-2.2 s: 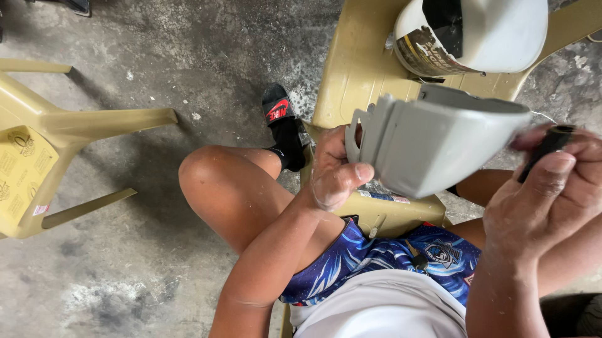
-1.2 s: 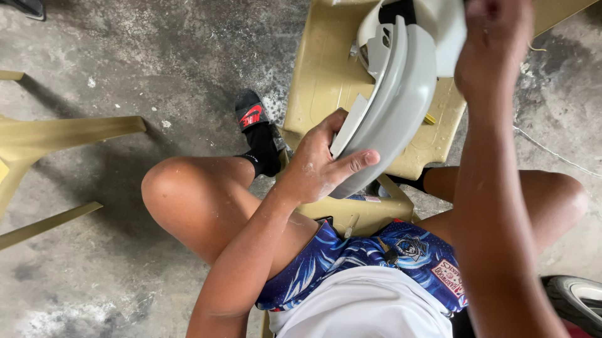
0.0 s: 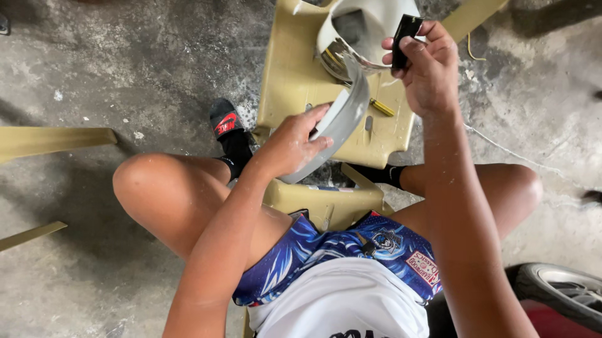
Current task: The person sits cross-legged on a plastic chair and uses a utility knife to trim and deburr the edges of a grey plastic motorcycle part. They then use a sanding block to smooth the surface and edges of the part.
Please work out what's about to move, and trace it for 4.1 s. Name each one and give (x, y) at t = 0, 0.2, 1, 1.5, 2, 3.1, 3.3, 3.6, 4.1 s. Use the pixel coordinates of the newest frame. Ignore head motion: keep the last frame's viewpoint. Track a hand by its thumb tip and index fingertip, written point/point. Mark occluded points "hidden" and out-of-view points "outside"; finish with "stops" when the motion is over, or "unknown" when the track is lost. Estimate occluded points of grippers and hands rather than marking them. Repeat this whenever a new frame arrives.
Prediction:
grey curved plastic cover: (339, 120) (342, 119) (340, 143) (355, 153) (358, 161) (373, 148) (376, 129) (368, 139) (367, 133)
small black sanding block: (405, 41) (411, 69) (369, 107) (364, 112) (366, 125) (383, 116) hidden hidden hidden
left hand: (331, 140)/(336, 104) (335, 142)/(339, 104) (353, 170)/(327, 144) (357, 182)/(338, 161) (358, 189)/(342, 170) (363, 190)/(348, 172) (362, 184)/(352, 165) (364, 183)/(346, 163) (359, 177)/(350, 160)
right hand: (399, 21)/(403, 12) (412, 37)/(411, 44) (369, 113)/(365, 97) (374, 139)/(354, 117) (380, 152)/(361, 129) (379, 144)/(371, 123) (374, 156)/(356, 141) (377, 142)/(363, 123) (367, 157)/(352, 144)

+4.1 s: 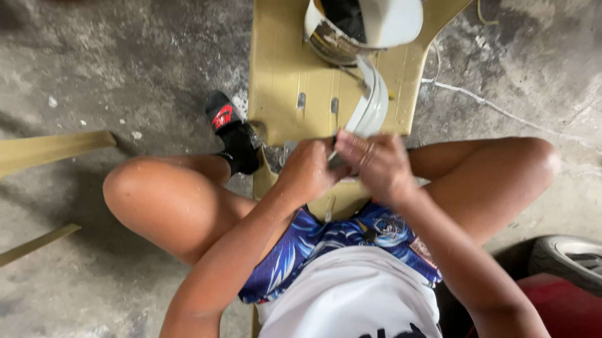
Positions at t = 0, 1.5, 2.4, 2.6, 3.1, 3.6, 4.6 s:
grey curved plastic cover: (363, 122) (358, 129) (358, 137) (358, 136) (356, 148) (352, 143) (361, 145)
small black sanding block: hidden (362, 98) (350, 130) (370, 108) (384, 93) (350, 116) (375, 102)
left hand: (357, 169)/(347, 152) (356, 171)/(344, 161) (355, 172)/(344, 146) (354, 161)/(345, 152) (343, 153)/(348, 131) (358, 173)/(345, 140) (363, 184)/(351, 136)
right hand: (364, 147)/(347, 136) (365, 129)/(352, 113) (367, 148)/(352, 117) (385, 137)/(369, 112) (394, 111)/(387, 86) (367, 139)/(356, 115) (382, 125)/(371, 108)

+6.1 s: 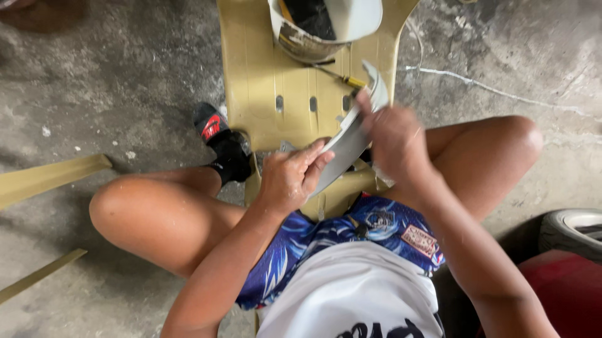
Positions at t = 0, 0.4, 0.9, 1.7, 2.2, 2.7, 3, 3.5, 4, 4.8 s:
grey curved plastic cover: (352, 133) (348, 114) (350, 117) (345, 123) (359, 96) (327, 74) (311, 74) (295, 54) (340, 95) (301, 111)
small black sanding block: (359, 96) (337, 132) (353, 107) (367, 78) (313, 150) outside outside outside (354, 1) (351, 89)
left hand: (329, 152)/(326, 138) (327, 151)/(326, 136) (332, 152)/(329, 137) (329, 153)/(326, 135) (313, 154)/(308, 153) (288, 148)/(287, 148) (275, 143)/(272, 148) (291, 120)/(289, 129) (277, 156)/(279, 85) (297, 142)/(306, 129)
right hand: (373, 129)/(355, 111) (361, 133)/(342, 114) (371, 120)/(360, 95) (383, 116)/(362, 88) (331, 167)/(318, 148) outside (303, 13)/outside outside outside (365, 45)/(372, 59)

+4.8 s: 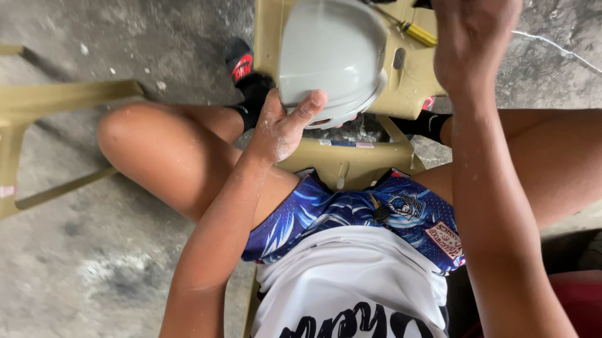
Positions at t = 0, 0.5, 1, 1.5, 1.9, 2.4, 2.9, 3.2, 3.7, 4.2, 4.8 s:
grey curved plastic cover: (331, 61) (331, 73) (330, 74) (326, 76) (328, 74) (319, 78) (319, 77) (322, 76) (320, 74) (326, 68) (346, 75)
small black sanding block: (402, 40) (392, 87) (392, 84) (376, 102) (374, 109) (370, 102) (357, 109) (385, 81) (373, 105) (388, 81) (401, 106)
left hand: (317, 99)/(334, 85) (325, 118)/(331, 101) (332, 114)/(340, 107) (327, 110)/(330, 110) (333, 111)/(332, 113) (311, 105)/(304, 102) (312, 111)/(297, 108) (315, 118)/(320, 113) (310, 112)/(306, 104) (320, 112)/(327, 104) (363, 144)/(366, 124)
right hand: outside/(441, 1) (395, 97)/(398, 84) (398, 97)/(390, 84) (368, 120)/(365, 123) (374, 120)/(365, 119) (363, 121)/(352, 124) (350, 132)/(341, 132) (389, 90)/(375, 78) (377, 100)/(365, 98) (392, 96)/(377, 86) (407, 98)/(403, 104)

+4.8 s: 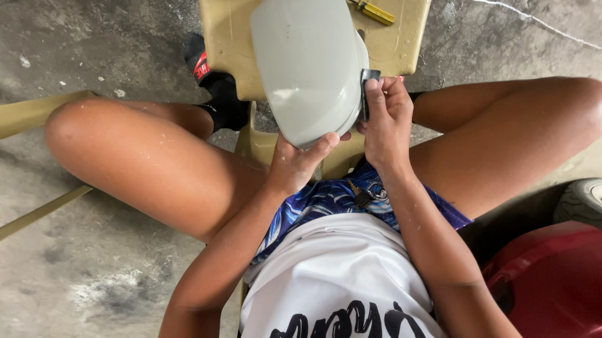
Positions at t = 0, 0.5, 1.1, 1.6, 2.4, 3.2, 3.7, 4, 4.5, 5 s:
grey curved plastic cover: (309, 68) (315, 71) (308, 68) (302, 62) (301, 63) (301, 64) (303, 61) (293, 64) (289, 83) (288, 69)
small black sanding block: (370, 92) (377, 97) (375, 88) (423, 64) (367, 91) (370, 56) (371, 79) (363, 56) (382, 50) (331, 77)
left hand: (335, 137)/(336, 116) (342, 130)/(342, 119) (339, 125)/(340, 121) (326, 127)/(330, 120) (323, 127)/(328, 108) (340, 133)/(341, 131) (336, 130)/(337, 121) (326, 128)/(327, 114) (260, 131)/(284, 107) (267, 98)/(280, 79)
right hand: (374, 83)/(371, 90) (379, 94)/(372, 98) (377, 80)/(382, 96) (423, 67)/(441, 65) (364, 92)/(384, 67) (372, 67)/(373, 88) (370, 72)/(375, 92) (365, 56)/(366, 82) (380, 49)/(381, 30) (344, 83)/(334, 39)

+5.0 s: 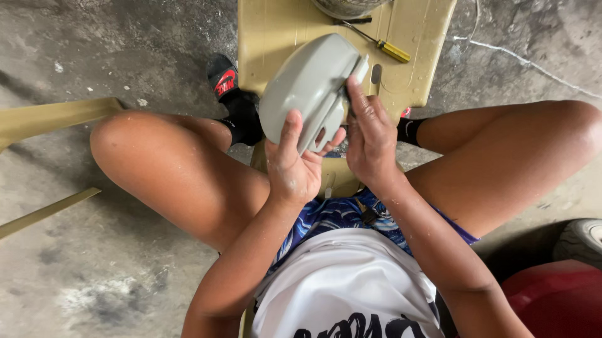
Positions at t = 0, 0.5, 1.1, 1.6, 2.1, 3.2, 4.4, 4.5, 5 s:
grey curved plastic cover: (312, 92) (315, 81) (313, 79) (339, 77) (342, 83) (339, 84) (337, 84) (335, 84) (328, 87)
small black sanding block: (350, 101) (363, 82) (380, 57) (376, 49) (347, 69) (329, 83) (348, 69) (360, 61) (341, 79)
left hand: (292, 116)/(303, 100) (295, 91)/(305, 79) (292, 68)/(220, 66) (324, 109)/(347, 59) (328, 119)/(342, 74) (322, 131)/(334, 89) (316, 125)/(326, 90) (317, 125)/(324, 89) (307, 134)/(316, 102)
right hand: (360, 108)/(356, 69) (365, 75)/(372, 32) (383, 38)/(360, 31) (369, 75)/(381, 15) (357, 104)/(356, 54) (355, 102)/(339, 66) (360, 91)/(358, 41) (363, 89)/(361, 41) (355, 99)/(352, 53)

